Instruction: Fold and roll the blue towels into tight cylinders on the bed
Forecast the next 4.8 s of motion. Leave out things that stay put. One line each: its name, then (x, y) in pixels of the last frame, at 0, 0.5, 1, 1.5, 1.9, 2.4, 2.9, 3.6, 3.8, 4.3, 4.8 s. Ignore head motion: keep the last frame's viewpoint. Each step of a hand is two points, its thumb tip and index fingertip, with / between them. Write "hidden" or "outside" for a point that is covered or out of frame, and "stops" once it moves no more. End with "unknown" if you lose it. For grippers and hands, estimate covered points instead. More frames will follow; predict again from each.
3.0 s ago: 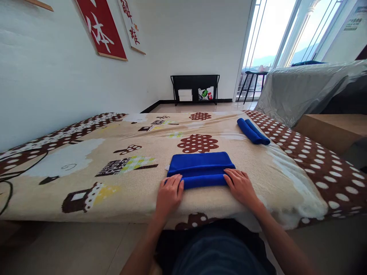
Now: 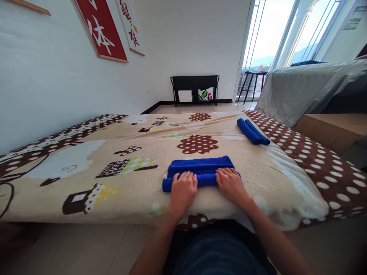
left hand: (195, 176)/(195, 175) (183, 174)/(182, 172) (180, 168)/(178, 163) (170, 192)/(176, 183) (169, 186)/(176, 179) (192, 188)/(200, 174) (174, 192)/(179, 178) (169, 187)/(175, 180) (168, 186)/(175, 182) (198, 191)/(201, 175) (167, 192)/(175, 179)
right hand: (216, 174)/(214, 173) (222, 171)/(221, 169) (220, 165)/(220, 159) (239, 185)/(230, 178) (237, 179)/(230, 173) (214, 186)/(204, 174) (235, 186)/(229, 172) (236, 181)/(230, 176) (236, 181)/(229, 175) (216, 187)/(209, 173) (235, 186)/(228, 174)

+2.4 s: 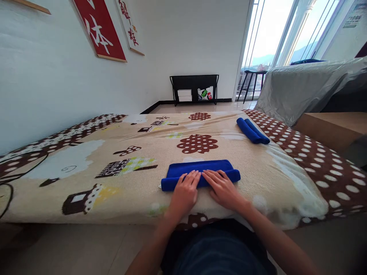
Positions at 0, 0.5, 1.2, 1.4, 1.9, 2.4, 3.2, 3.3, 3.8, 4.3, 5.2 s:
blue towel: (200, 173) (201, 175) (202, 175) (201, 177) (201, 177) (201, 178) (200, 171) (200, 170) (201, 168) (207, 159) (210, 147)
left hand: (191, 187)/(200, 174) (174, 192)/(179, 178) (169, 187)/(175, 179) (168, 186)/(175, 181) (197, 190)/(200, 175) (167, 192)/(174, 179) (193, 180)/(194, 167) (186, 179)/(187, 167) (182, 175)/(180, 166) (184, 178)/(185, 170) (216, 193)/(210, 182)
right hand: (214, 185)/(204, 173) (234, 185)/(228, 171) (236, 180)/(230, 175) (235, 181)/(228, 174) (216, 186)/(209, 173) (235, 185)/(228, 174) (215, 176)/(209, 164) (221, 175)/(215, 163) (224, 173)/(219, 162) (231, 149)/(228, 143) (196, 128)/(205, 120)

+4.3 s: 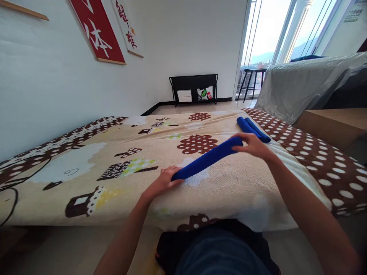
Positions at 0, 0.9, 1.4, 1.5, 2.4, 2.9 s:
blue towel: (208, 159) (210, 148) (209, 150) (213, 143) (233, 127) (248, 115)
left hand: (184, 179)/(186, 170) (217, 194)/(210, 182) (215, 190)/(208, 181) (218, 187)/(211, 177) (231, 171)/(227, 161) (235, 173)/(231, 155)
right hand: (230, 149)/(228, 143) (194, 129)/(203, 121) (197, 128)/(204, 122) (200, 123)/(208, 117) (225, 105)/(232, 101) (247, 94)/(250, 92)

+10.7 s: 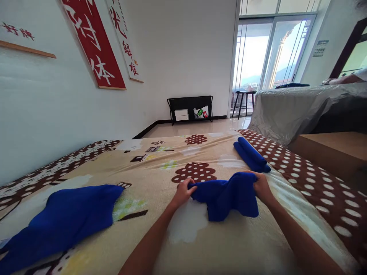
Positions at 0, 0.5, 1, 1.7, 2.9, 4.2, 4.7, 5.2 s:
blue towel with white tag: (228, 196) (219, 212) (215, 221) (217, 217) (212, 223) (209, 217) (199, 218) (195, 211)
left hand: (198, 187)/(195, 186) (201, 189)/(198, 183) (213, 209)/(217, 199) (213, 226)/(206, 216) (198, 213)/(194, 208) (180, 200)/(178, 195) (120, 180)/(116, 178) (87, 172)/(81, 172)
right hand: (241, 179)/(237, 176) (230, 187)/(224, 185) (215, 208)/(226, 215) (203, 225)/(210, 216) (209, 215)/(212, 217) (225, 205)/(227, 206) (280, 161)/(279, 160) (311, 146)/(316, 148)

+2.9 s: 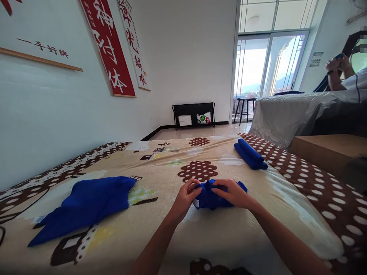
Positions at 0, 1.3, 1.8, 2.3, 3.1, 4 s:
blue towel with white tag: (213, 196) (211, 192) (203, 190) (201, 181) (206, 176) (212, 206)
left hand: (203, 188)/(199, 187) (189, 179)/(186, 178) (141, 164)/(137, 163) (117, 157)/(112, 157) (127, 186)/(122, 180) (116, 230)/(112, 230)
right hand: (211, 191)/(214, 194) (224, 184)/(226, 188) (270, 152)/(270, 152) (295, 139)/(299, 141) (288, 173)/(290, 172) (317, 219)/(315, 215)

